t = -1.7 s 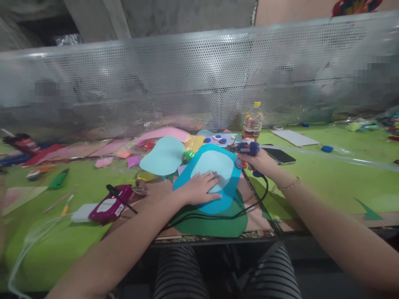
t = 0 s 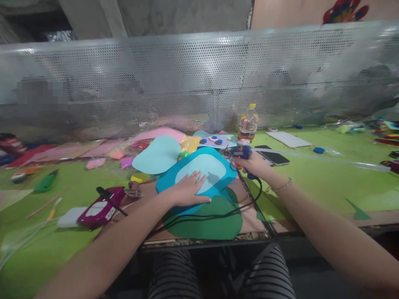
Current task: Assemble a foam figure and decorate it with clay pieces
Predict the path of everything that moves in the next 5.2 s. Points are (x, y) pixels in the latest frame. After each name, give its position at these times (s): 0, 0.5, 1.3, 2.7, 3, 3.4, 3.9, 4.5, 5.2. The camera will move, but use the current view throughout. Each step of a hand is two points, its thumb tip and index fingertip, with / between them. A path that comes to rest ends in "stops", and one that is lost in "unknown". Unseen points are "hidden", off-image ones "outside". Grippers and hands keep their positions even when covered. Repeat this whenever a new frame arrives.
left hand: (211, 202)/(206, 177) (210, 198)/(216, 185) (213, 197)/(216, 178) (210, 198)/(211, 179) (209, 194)/(212, 182) (208, 192)/(210, 187) (213, 195)/(213, 185) (206, 193)/(205, 196) (201, 169)/(203, 173)

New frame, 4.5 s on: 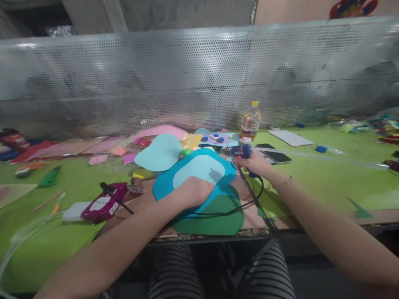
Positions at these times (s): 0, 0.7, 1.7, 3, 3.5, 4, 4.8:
blue hot glue gun: (243, 151) (243, 151) (240, 161) (233, 169) (220, 182) (222, 181) (233, 169)
light blue foam shape: (199, 174) (199, 174) (203, 182) (200, 179) stops
left hand: (207, 190)/(206, 193) (203, 167)/(204, 171) (199, 202)/(205, 175) (203, 174)/(198, 175) stops
right hand: (233, 159)/(238, 163) (232, 159)/(236, 163) (229, 161)/(232, 168) (231, 182)/(231, 188) (217, 195)/(221, 197) (219, 195)/(225, 195) (229, 179)/(233, 180)

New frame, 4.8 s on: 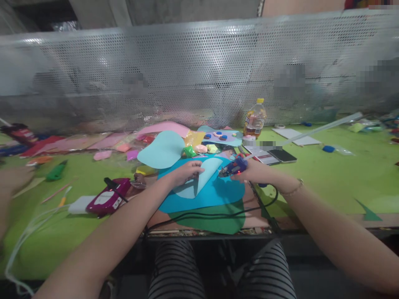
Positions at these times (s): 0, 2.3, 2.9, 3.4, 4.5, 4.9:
blue hot glue gun: (236, 167) (243, 160) (236, 163) hidden (253, 146) (256, 143)
left hand: (206, 172)/(200, 171) (205, 172)/(202, 172) (202, 173)/(203, 171) (202, 173)/(202, 171) (204, 173)/(205, 173) (214, 177)/(218, 169)
right hand: (232, 177)/(236, 178) (241, 172)/(246, 173) (235, 171)/(237, 171) unknown

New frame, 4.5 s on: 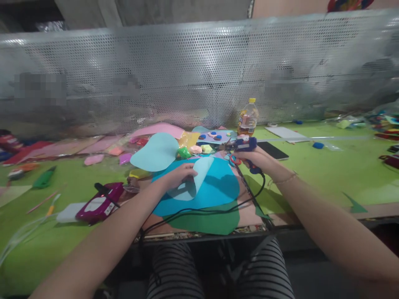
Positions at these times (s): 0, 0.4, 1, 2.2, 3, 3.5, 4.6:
blue hot glue gun: (246, 145) (248, 143) (249, 143) (245, 146) (239, 151) (240, 150) (255, 139)
large teal foam shape: (196, 186) (196, 186) (196, 186) (196, 186) (192, 186) (196, 189) (210, 166)
light blue foam shape: (193, 179) (198, 179) (196, 179) (196, 179) (194, 182) (199, 185) (212, 162)
left hand: (199, 174)/(200, 174) (209, 177)/(213, 169) (220, 187)/(222, 171) (216, 188)/(217, 173) (199, 176)/(189, 164) (196, 172)/(199, 173) (187, 159)/(183, 150)
right hand: (233, 155)/(239, 159) (235, 149)/(241, 154) (234, 150)/(240, 155) (232, 154)/(241, 158) (228, 161)/(233, 162) (230, 161)/(232, 163) (241, 141)/(240, 138)

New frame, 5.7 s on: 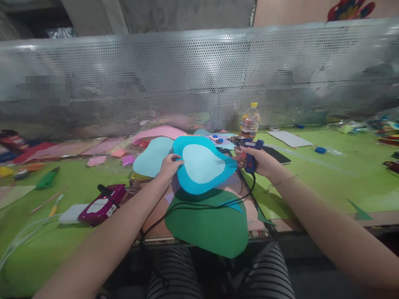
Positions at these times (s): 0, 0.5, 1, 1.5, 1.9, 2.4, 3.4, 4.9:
blue hot glue gun: (251, 147) (244, 152) (241, 155) (233, 159) (227, 160) (230, 163) (229, 166) (238, 155)
large teal foam shape: (203, 164) (198, 168) stops
left hand: (185, 162)/(182, 159) (214, 185)/(212, 167) (218, 193)/(217, 181) (206, 179)/(206, 170) (212, 184)/(207, 171) (213, 187)/(206, 172) (213, 193)/(208, 172) (217, 187)/(215, 172)
right hand: (239, 149)/(237, 148) (232, 158)/(230, 157) (229, 161)/(230, 165) (225, 168)/(232, 172) (221, 169)/(228, 172) (224, 174)/(234, 178) (224, 177)/(233, 180) (233, 162)/(238, 166)

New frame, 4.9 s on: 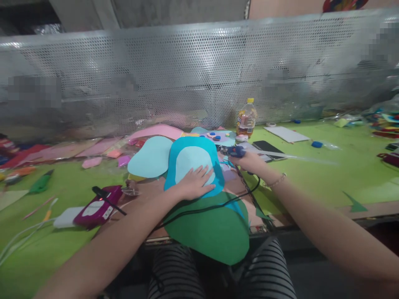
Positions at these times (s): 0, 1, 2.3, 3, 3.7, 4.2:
blue hot glue gun: (235, 152) (232, 154) (233, 154) (233, 155) (233, 156) (220, 179)
large teal foam shape: (194, 169) (186, 182) (187, 179) stops
light blue foam shape: (194, 167) (186, 177) (188, 175) stops
left hand: (215, 185)/(212, 170) (213, 187)/(211, 173) (210, 196)/(209, 177) (199, 202)/(209, 185) (198, 187)/(199, 189) (195, 190)/(195, 189)
right hand: (230, 160)/(235, 163) (228, 162)/(231, 165) (227, 161)/(234, 165) (227, 162)/(234, 166) (226, 165)/(232, 169) (219, 193)/(224, 194)

